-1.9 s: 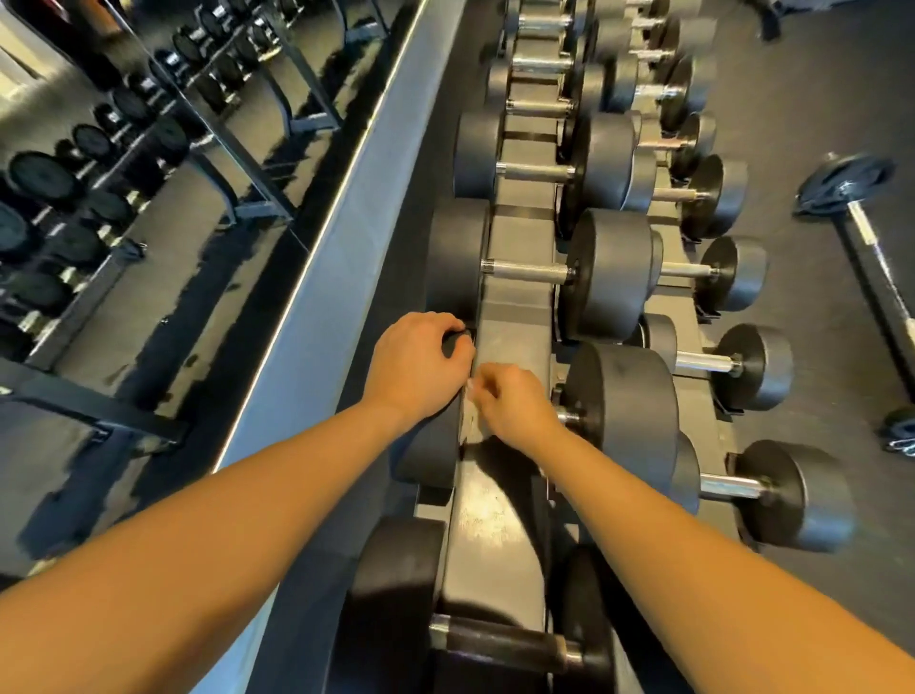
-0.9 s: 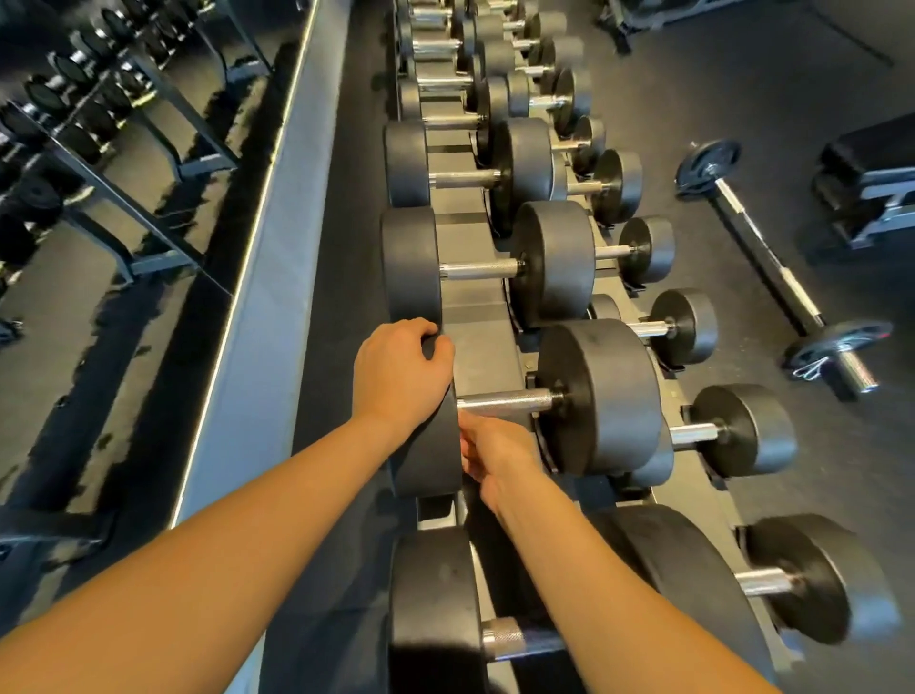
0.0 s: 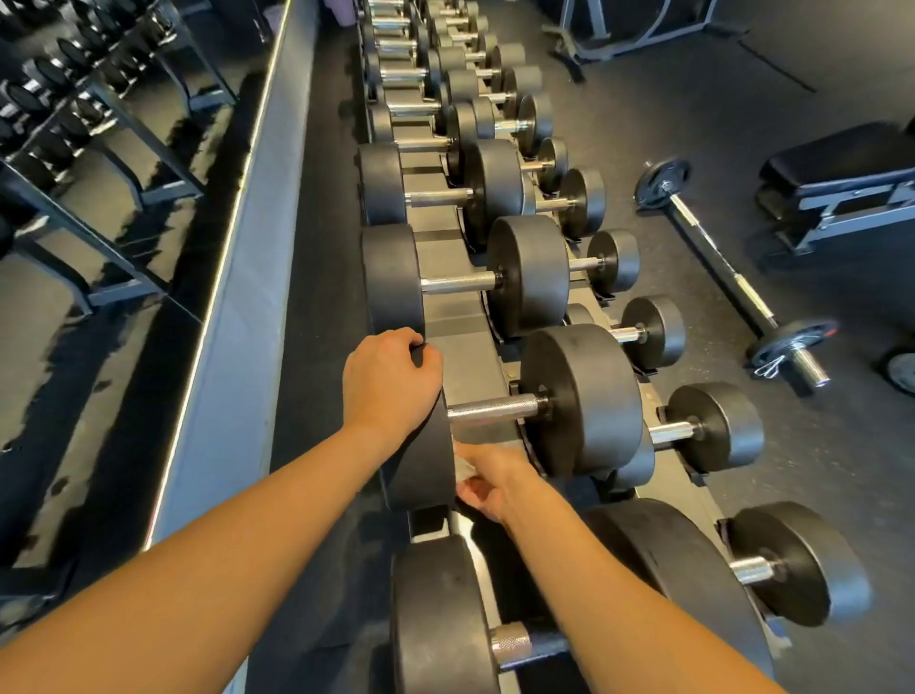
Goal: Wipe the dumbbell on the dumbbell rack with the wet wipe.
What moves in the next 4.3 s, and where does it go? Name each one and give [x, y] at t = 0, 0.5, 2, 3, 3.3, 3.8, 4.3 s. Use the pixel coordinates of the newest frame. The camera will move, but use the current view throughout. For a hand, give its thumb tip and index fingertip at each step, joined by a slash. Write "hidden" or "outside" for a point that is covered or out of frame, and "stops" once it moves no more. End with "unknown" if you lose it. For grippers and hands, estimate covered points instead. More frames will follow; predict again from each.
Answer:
crumpled white wet wipe: [463, 467] [484, 399] [521, 322] [486, 285] [511, 291] [510, 282] [501, 277]
left hand: [429, 341]/[432, 352] [425, 351]/[429, 370] [503, 338]/[505, 336] [514, 230]/[548, 209] stops
right hand: [442, 451]/[445, 450] [486, 423]/[482, 431] [529, 338]/[533, 317] [490, 289]/[483, 300] [503, 291]/[480, 290] [501, 284]/[477, 284] [500, 273]/[486, 286]

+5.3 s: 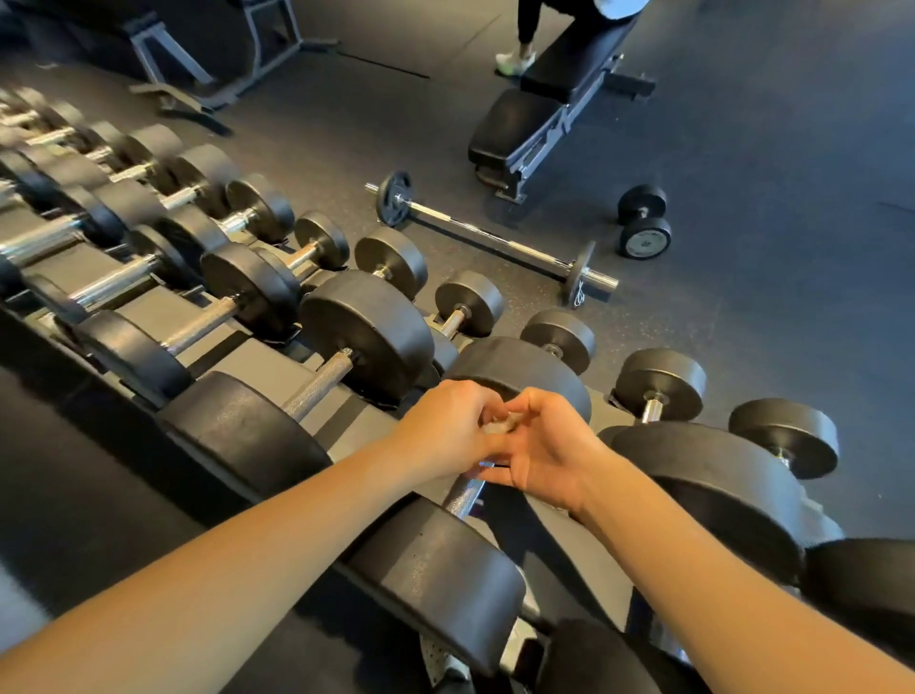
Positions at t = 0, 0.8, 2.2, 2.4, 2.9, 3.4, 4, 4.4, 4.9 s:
crumpled white wet wipe: [499, 425] hidden [500, 462] [493, 452] [476, 427] [513, 447] [485, 479] [485, 431] [478, 439]
left hand: [510, 432]/[503, 432] [484, 413]/[473, 416] [488, 418]/[488, 445] [470, 469]/[466, 474] [502, 458]/[495, 452] [497, 438]/[508, 436] [471, 482]/[464, 471] [470, 428]/[475, 440] [467, 448]/[462, 442]
right hand: [501, 413]/[483, 416] [501, 366]/[486, 351] stops

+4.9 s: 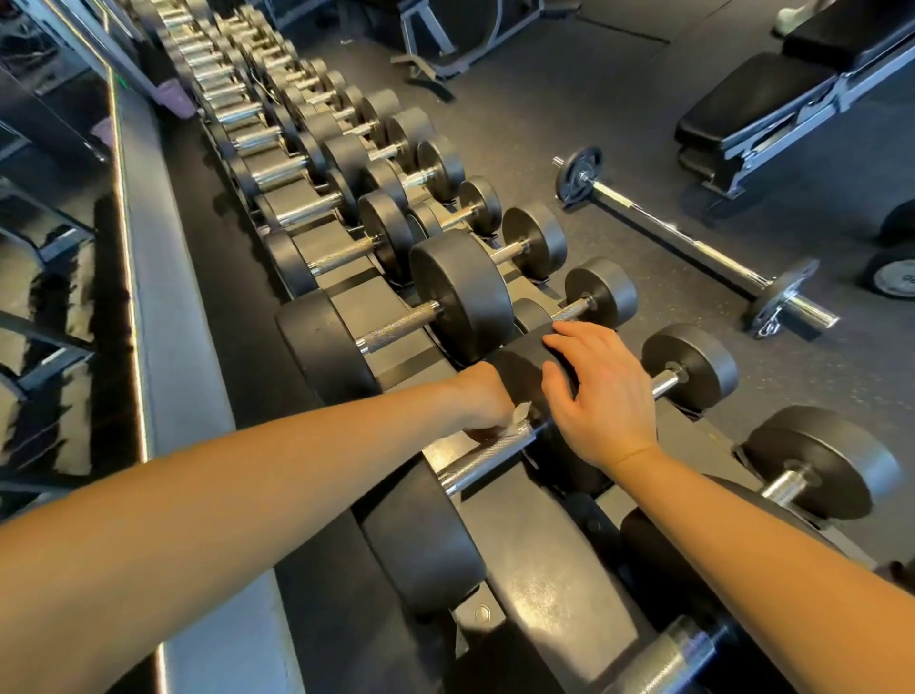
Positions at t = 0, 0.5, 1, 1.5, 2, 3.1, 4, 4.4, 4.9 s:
crumpled white wet wipe: [515, 421] [460, 477] [438, 453] [477, 458] [512, 461] hidden hidden [470, 503] [504, 462]
left hand: [499, 424]/[499, 418] [452, 439]/[454, 443] [429, 414]/[441, 403] [419, 406]/[422, 410] [420, 419]/[427, 430] [386, 402]/[408, 408] [397, 401]/[414, 415] [396, 404]/[414, 417] [405, 408]/[417, 415]
right hand: [549, 361]/[548, 337] [519, 426]/[520, 403] [449, 472]/[449, 465] [463, 481]/[473, 515] [513, 467]/[498, 449] [447, 480]/[448, 489] [445, 492]/[439, 488] [463, 498]/[455, 493] [507, 468]/[499, 465]

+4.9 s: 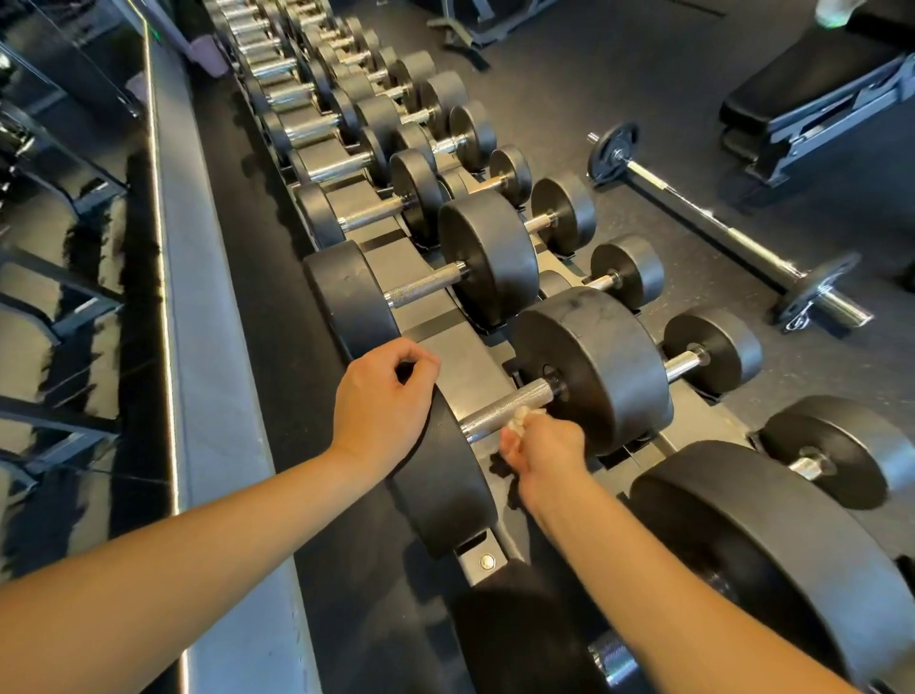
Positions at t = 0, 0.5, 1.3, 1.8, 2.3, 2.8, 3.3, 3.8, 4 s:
crumpled white wet wipe: [520, 419] [533, 409] [470, 330] [408, 281] [438, 272] [454, 284] [437, 250] hidden hidden
left hand: [429, 355]/[441, 363] [429, 354]/[440, 364] [379, 277]/[384, 277] [376, 246]/[376, 260] [378, 247]/[379, 262] [381, 249]/[381, 263] [440, 252]/[455, 233] [451, 264]/[447, 270] [459, 263]/[456, 272]
right hand: [523, 426]/[515, 421] [552, 407]/[532, 409] [470, 326]/[470, 351] [412, 316]/[404, 286] [439, 255]/[418, 290] [465, 281]/[456, 280] [447, 255]/[434, 248] [475, 195]/[479, 189] [477, 195]/[480, 188]

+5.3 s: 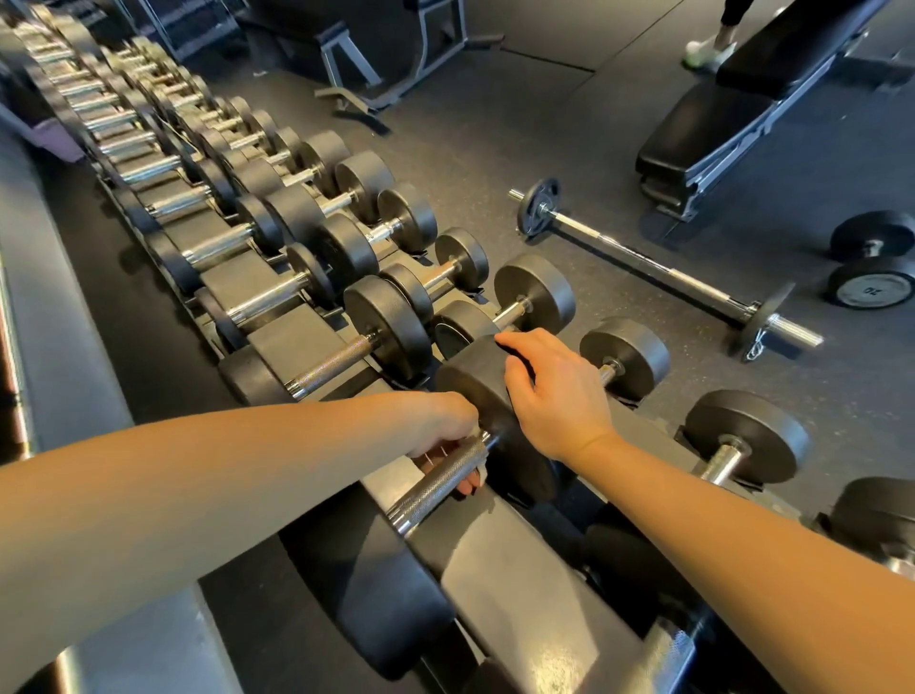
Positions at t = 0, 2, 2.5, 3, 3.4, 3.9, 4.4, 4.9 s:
crumpled white wet wipe: [479, 469] hidden [440, 456] [457, 484] [478, 496] [480, 477] [479, 465] [459, 479]
right hand: [511, 354]/[499, 334] [513, 352]/[500, 331] [427, 477]/[432, 456] [460, 491]/[457, 509] [473, 514]/[466, 498] [473, 474]/[467, 471] [483, 460]/[477, 473] [418, 520]/[413, 547]

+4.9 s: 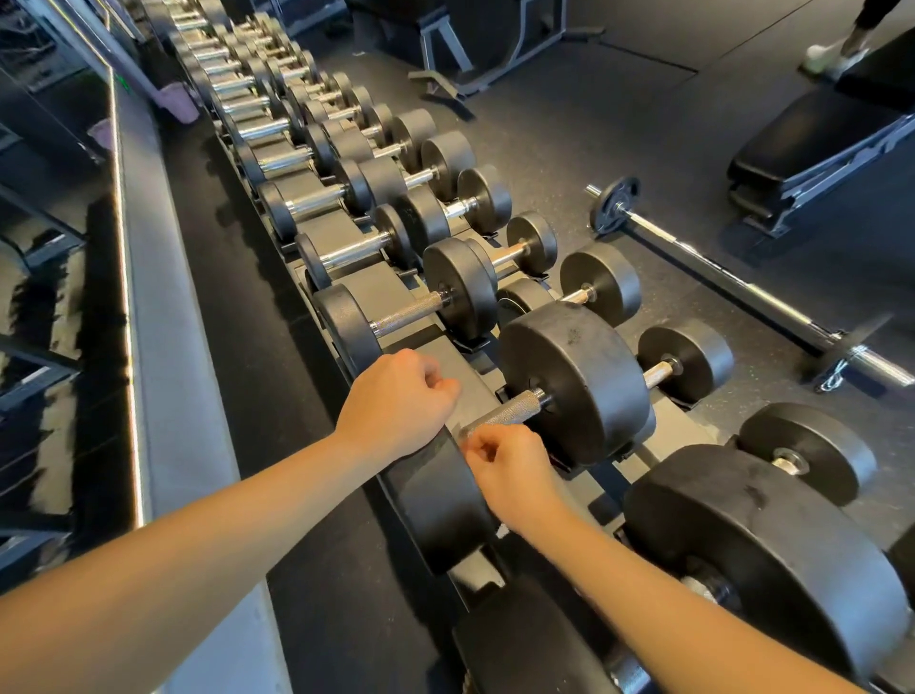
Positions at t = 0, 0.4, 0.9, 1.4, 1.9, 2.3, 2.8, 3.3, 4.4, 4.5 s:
crumpled white wet wipe: [510, 425] [494, 431] [473, 440] [522, 428] [539, 413] hidden hidden hidden [432, 291] [437, 291]
left hand: [451, 375]/[436, 408] [427, 357]/[428, 384] [426, 354]/[430, 377] [426, 358]/[431, 384] [425, 357]/[430, 380] [428, 359]/[427, 387] [401, 345]/[415, 369] [399, 348]/[415, 369] [428, 286]/[419, 290] [436, 286]/[425, 292]
right hand: [469, 451]/[464, 469] [462, 399]/[456, 392] [480, 444]/[483, 457] [524, 432]/[506, 425] [550, 417]/[531, 411] [523, 421]/[523, 397] [504, 412]/[505, 401] [461, 443]/[461, 428] [446, 227]/[447, 254] [451, 232]/[449, 253]

